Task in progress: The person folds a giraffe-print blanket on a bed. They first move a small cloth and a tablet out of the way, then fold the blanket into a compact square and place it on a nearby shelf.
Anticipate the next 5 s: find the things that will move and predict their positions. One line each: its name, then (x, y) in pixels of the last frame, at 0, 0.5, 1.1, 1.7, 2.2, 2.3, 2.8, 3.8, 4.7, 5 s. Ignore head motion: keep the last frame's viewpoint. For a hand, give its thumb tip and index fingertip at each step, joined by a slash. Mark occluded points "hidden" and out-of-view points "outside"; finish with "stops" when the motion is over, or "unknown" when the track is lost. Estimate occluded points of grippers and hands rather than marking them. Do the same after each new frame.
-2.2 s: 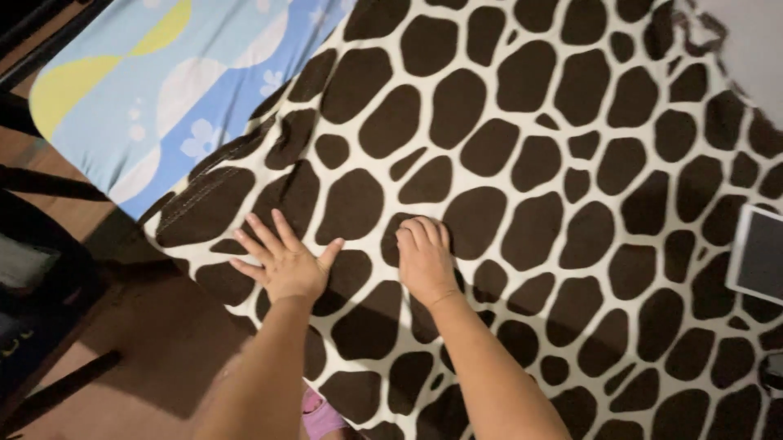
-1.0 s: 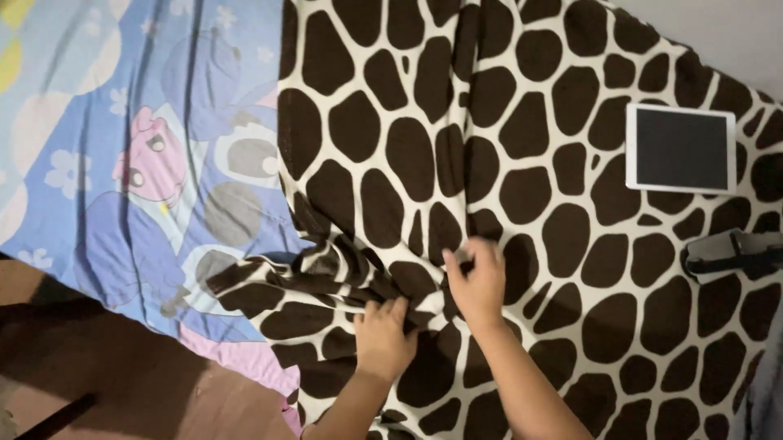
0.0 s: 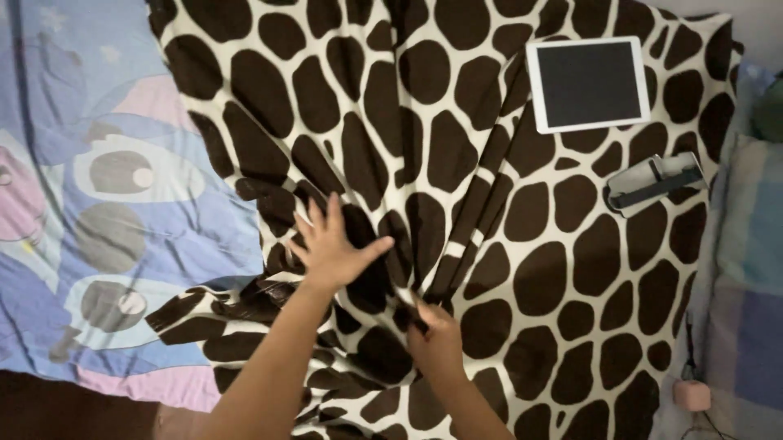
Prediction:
giraffe-print blanket: (434, 226) (446, 206) (458, 182) (453, 171) (452, 172) (453, 173) (496, 200) (505, 184) (503, 188) (497, 193)
left hand: (397, 243)/(334, 196) (424, 251)/(364, 209) (417, 248)/(357, 216) (421, 244)/(358, 220) (403, 256)/(358, 225) (397, 257)/(373, 231) (475, 312)/(432, 331) (523, 181)/(465, 146) (511, 187)/(458, 150) (487, 195)/(470, 151)
right hand: (407, 321)/(405, 302) (422, 264)/(436, 257) (428, 226)/(462, 173) (424, 225)/(458, 172) (429, 218)/(463, 166) (432, 217)/(465, 165) (516, 187)/(511, 196) (542, 157)/(539, 160) (546, 137)/(544, 140) (560, 142)/(556, 141)

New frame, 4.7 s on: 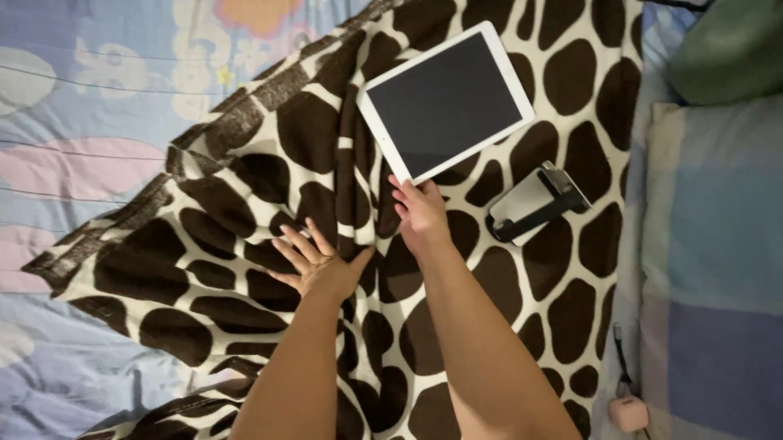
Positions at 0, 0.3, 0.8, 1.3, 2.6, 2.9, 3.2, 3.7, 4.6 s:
giraffe-print blanket: (367, 251) (365, 255) (377, 283) (407, 326) (482, 284) (485, 277) (471, 286) (449, 321) (382, 342)
white tablet: (447, 104) (450, 107) (468, 115) (452, 90) (445, 98) stops
silver and black tablet stand: (537, 203) (537, 203) (537, 203) (537, 203) (660, 105) (646, 108) stops
left hand: (373, 250)/(308, 220) (355, 258)/(321, 218) (351, 319)/(346, 314) (360, 425)/(367, 427) (471, 295)/(415, 247) (473, 294)/(415, 246) (468, 294)/(412, 248) (450, 307)/(417, 245) (234, 378)/(227, 329)
right hand: (405, 179)/(414, 173) (420, 185)/(425, 174) (465, 189)/(458, 184) (441, 178)/(450, 159) (641, 136)/(679, 126) (563, 195)/(611, 185) (507, 218)/(520, 214) (471, 268)/(484, 294) (572, 359)/(588, 333)

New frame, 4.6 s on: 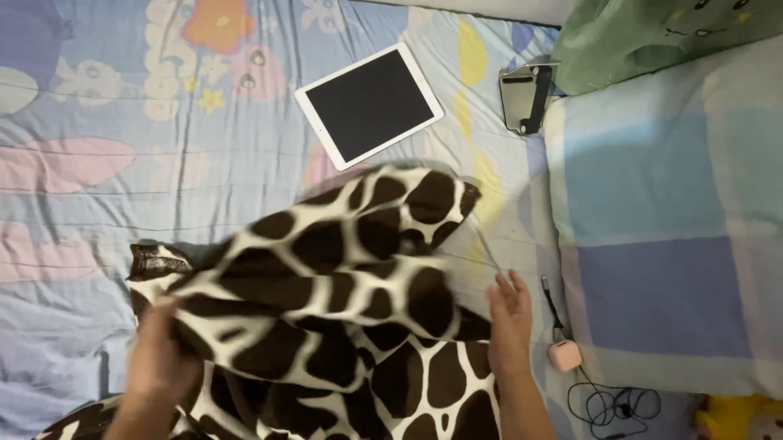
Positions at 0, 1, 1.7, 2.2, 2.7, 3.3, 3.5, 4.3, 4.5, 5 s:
giraffe-print blanket: (336, 312) (262, 311) (252, 262) (244, 240) (233, 247) (173, 314) (103, 334) hidden hidden hidden
left hand: (193, 350)/(187, 302) (237, 288)/(189, 256) (161, 291)/(126, 289) (239, 214)/(201, 213) (209, 250)/(201, 243) (137, 361)/(168, 342) (64, 387)/(95, 345) unknown
right hand: (489, 289)/(505, 273) (260, 245)/(310, 208) (335, 204)/(386, 196) (250, 210)/(288, 200) (205, 226)/(269, 210) (178, 319)/(229, 278) (116, 328)/(195, 282) unknown

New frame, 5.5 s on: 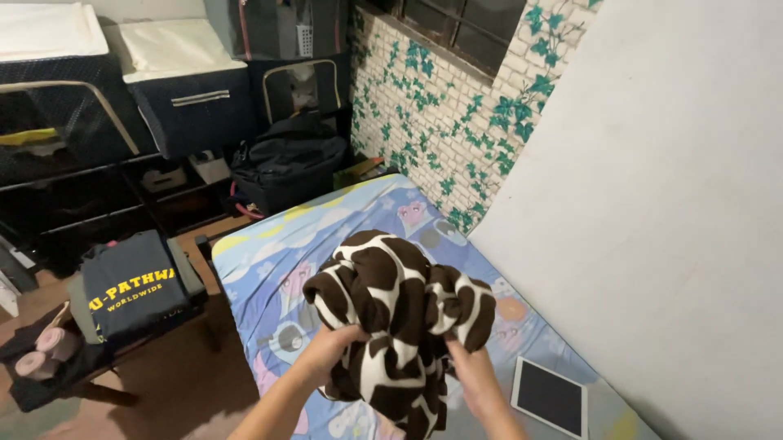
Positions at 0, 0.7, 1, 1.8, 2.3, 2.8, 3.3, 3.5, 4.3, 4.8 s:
giraffe-print blanket: (394, 324) (425, 310) (425, 318) (423, 307) (482, 285) (506, 336) (514, 309) (511, 304) (474, 314) (434, 348)
left hand: (367, 334)/(374, 314) (332, 260)/(314, 257) (316, 235)/(302, 254) (253, 139)/(281, 142) (242, 93)/(271, 107) (336, 140)/(342, 150) (369, 128)/(382, 136) (358, 123)/(356, 132) (369, 156)/(376, 151) (372, 305)/(383, 288)
right hand: (446, 326)/(453, 313) (598, 275)/(583, 262) (603, 275)/(586, 264) (702, 287)/(698, 277) outside outside outside outside (665, 299)/(663, 292) (565, 320)/(570, 321)

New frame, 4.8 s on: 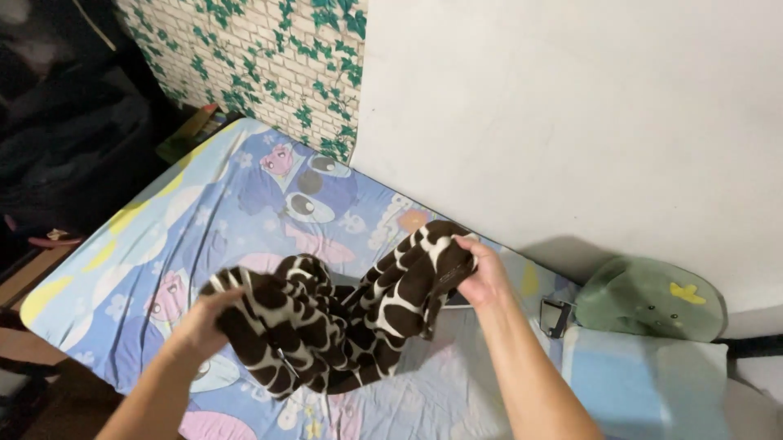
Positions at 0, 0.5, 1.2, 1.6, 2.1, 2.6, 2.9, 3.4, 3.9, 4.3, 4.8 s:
giraffe-print blanket: (336, 330) (328, 288) (318, 295) (320, 289) (319, 287) (321, 281) (321, 295) (334, 323) (336, 329) (333, 321) (333, 319)
left hand: (247, 315)/(253, 288) (194, 306)/(196, 297) (273, 341)/(286, 322) (272, 333)/(279, 329) (242, 359)/(241, 337) (213, 335)/(223, 338) (347, 357)/(346, 321) (366, 352)/(357, 362) (355, 340)/(352, 353) (313, 334)/(308, 321) (347, 344)/(340, 337)
right hand: (456, 238)/(461, 237) (488, 278)/(489, 273) (409, 339)/(424, 350) (418, 312)/(433, 318) (465, 321)/(475, 321) (473, 309)/(484, 289) (414, 309)/(422, 297) (375, 379)/(395, 327) (382, 339)/(376, 332) (395, 332)/(390, 336) (352, 359)/(361, 386)

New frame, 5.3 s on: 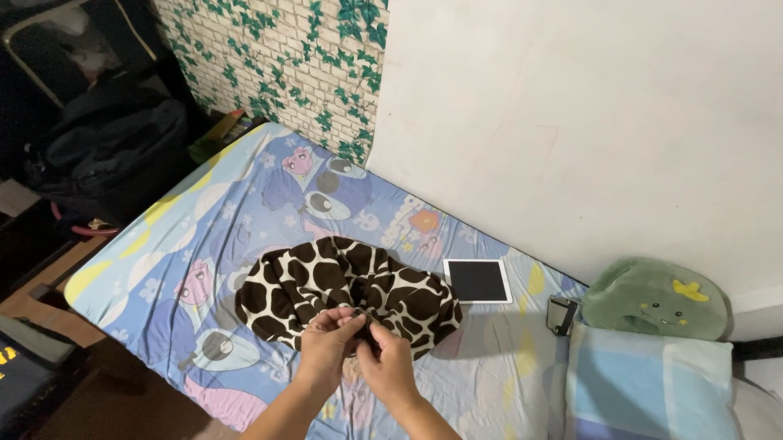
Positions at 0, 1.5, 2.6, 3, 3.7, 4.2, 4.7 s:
giraffe-print blanket: (346, 293) (405, 326) (379, 273) (318, 243) (361, 284) (373, 291) (333, 275)
left hand: (361, 318)/(351, 312) (472, 287)/(468, 259) (357, 215)/(346, 200) (226, 141)/(221, 116) (317, 276)/(331, 260) (391, 280)/(377, 256) (252, 221)/(237, 186)
right hand: (361, 338)/(363, 343) (560, 228)/(538, 228) (487, 100)/(472, 107) (499, 116)/(491, 117) (467, 94)/(459, 98) (443, 113)/(430, 123) (473, 124)/(462, 128)

